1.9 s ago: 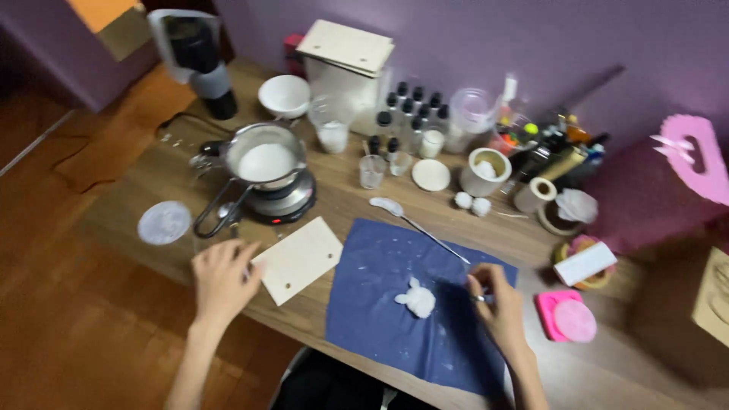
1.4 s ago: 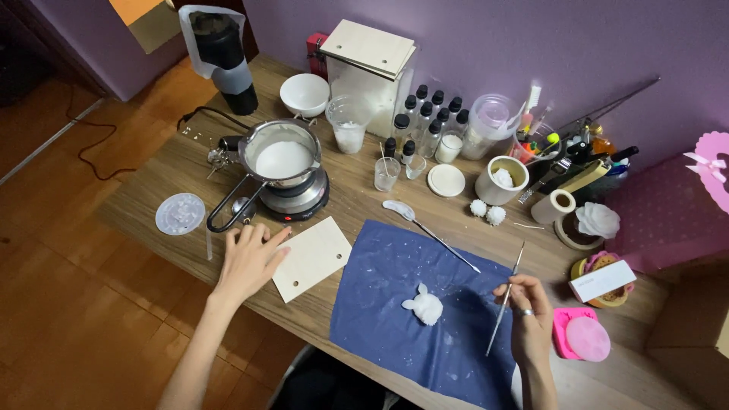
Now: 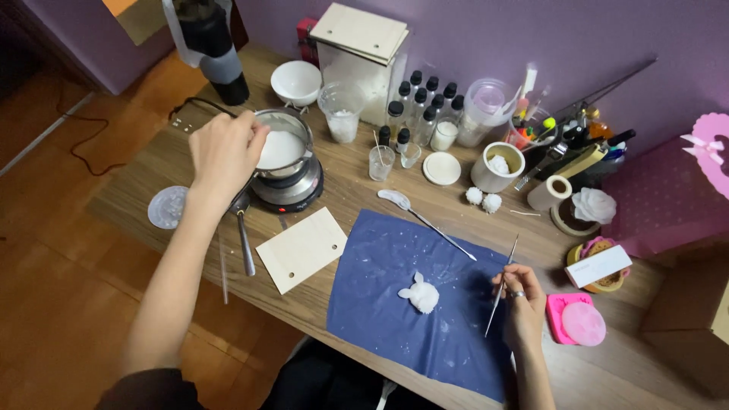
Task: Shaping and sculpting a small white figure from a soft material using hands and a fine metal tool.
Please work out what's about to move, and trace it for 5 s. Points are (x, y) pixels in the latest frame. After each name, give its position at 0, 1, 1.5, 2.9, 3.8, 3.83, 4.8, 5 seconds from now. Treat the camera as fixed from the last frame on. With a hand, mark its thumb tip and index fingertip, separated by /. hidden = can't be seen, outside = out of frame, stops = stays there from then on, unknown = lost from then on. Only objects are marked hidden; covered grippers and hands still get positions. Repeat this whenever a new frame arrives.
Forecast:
thin metal sculpting tool: (501, 286) (500, 284) (499, 284) (511, 276) (468, 257) (468, 253) (459, 260) (470, 249)
left hand: (264, 130)/(251, 135) (366, 262)/(364, 264) (289, 155)/(285, 155) (357, 292)/(346, 254) (439, 252)/(438, 247) (440, 252)/(439, 248) (421, 214)/(426, 227) (428, 227)/(429, 231)
right hand: (507, 275)/(506, 272) (504, 272)/(503, 267) (502, 273)/(497, 270) (499, 281)/(503, 261) (464, 256)/(463, 259) (466, 256)/(463, 254) (473, 268)/(474, 274) (503, 262)/(498, 272)

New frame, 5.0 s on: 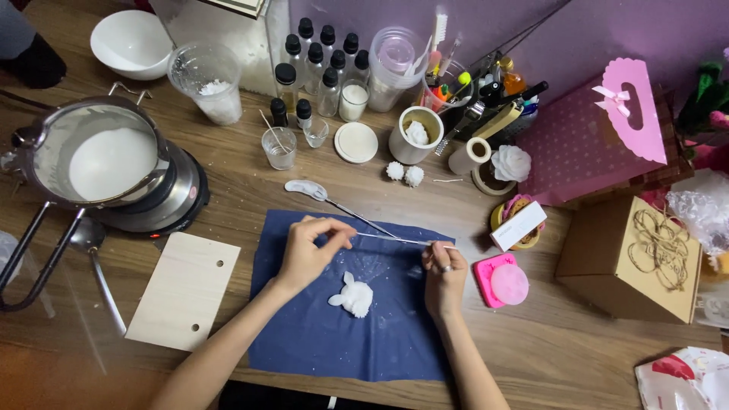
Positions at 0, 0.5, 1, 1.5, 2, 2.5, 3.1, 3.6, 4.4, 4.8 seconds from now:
thin metal sculpting tool: (401, 240) (385, 240) (384, 240) (385, 243) (378, 241) (383, 242) (386, 242) (397, 242) (395, 240) (393, 250)
left hand: (351, 230)/(353, 235) (335, 213)/(342, 219) (334, 211)/(341, 211) (349, 225)/(348, 221) (339, 216)/(346, 218) (353, 231)/(352, 225) (342, 220)/(355, 228) (344, 222)/(359, 230) (352, 232)/(354, 231) (364, 243)/(363, 243)
right hand: (435, 243)/(431, 255) (412, 249)/(407, 247) (404, 253)/(405, 245) (409, 249)/(404, 244) (396, 255)/(397, 245) (398, 252)/(396, 243) (400, 250)/(402, 244) (417, 249)/(422, 245) (415, 244)/(418, 242) (405, 252)/(408, 248)

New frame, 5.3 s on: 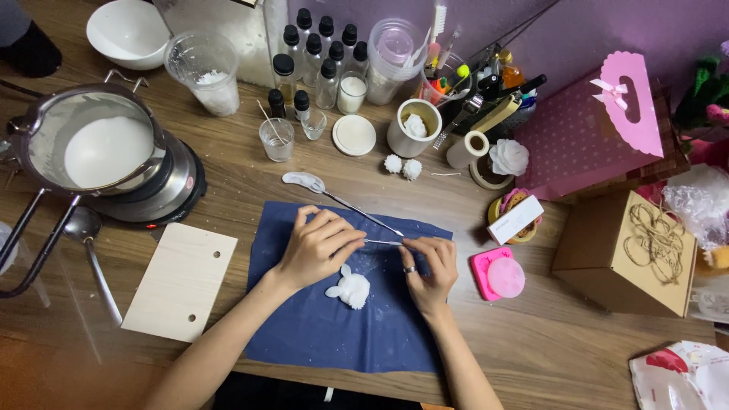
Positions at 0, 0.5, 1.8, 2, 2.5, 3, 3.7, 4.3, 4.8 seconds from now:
thin metal sculpting tool: (390, 243) (383, 252) (405, 225) (415, 220) (409, 221) stops
thin white wick stick: (270, 122) (270, 122) (331, 200) (362, 231) (365, 243) (371, 241) (353, 247) (370, 247) (368, 249)
left hand: (362, 238)/(361, 237) (364, 247)/(361, 246) (319, 183)/(329, 167) (360, 222)/(358, 191) (358, 221)/(355, 219) (362, 229)/(364, 233) (348, 214)/(351, 215) (362, 231)/(366, 233) (361, 230)/(364, 230)
right hand: (402, 246)/(405, 242) (394, 251)/(397, 253) (427, 238)/(426, 242) (435, 235)/(436, 237) (420, 238)/(426, 239) (380, 259)/(379, 257) (369, 270)/(373, 275) (374, 264)/(375, 262) (370, 267)/(377, 274)

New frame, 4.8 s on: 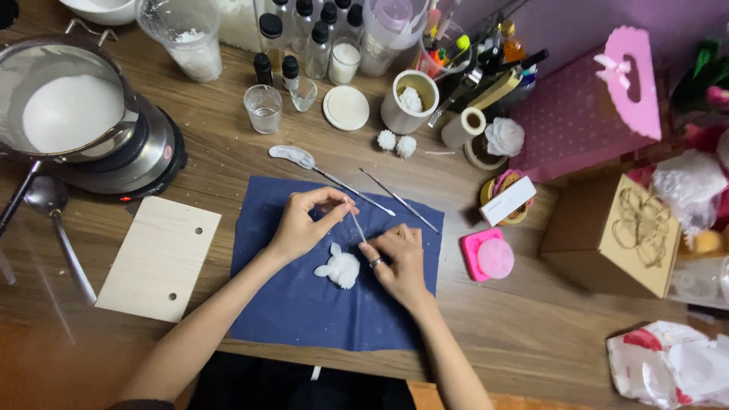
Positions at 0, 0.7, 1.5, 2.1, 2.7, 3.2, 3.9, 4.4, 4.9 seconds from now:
thin white wick stick: (358, 225) (342, 222) (351, 236) (352, 227) (357, 228) (360, 218) (356, 213) (350, 208) (335, 189)
left hand: (351, 205)/(355, 205) (333, 186)/(333, 191) (351, 208)/(353, 209) (354, 223)/(362, 204) (355, 215)/(355, 205) (371, 234)/(366, 229) (368, 234)/(362, 237) (359, 212)/(355, 221) (343, 194)/(343, 209)
right hand: (360, 244)/(367, 251) (396, 232)/(396, 244) (350, 268)/(359, 252) (357, 249)/(360, 251) (353, 253)/(361, 244) (360, 244)/(364, 243) (361, 244)/(363, 249) (355, 251)/(361, 255) (330, 284)/(342, 253)

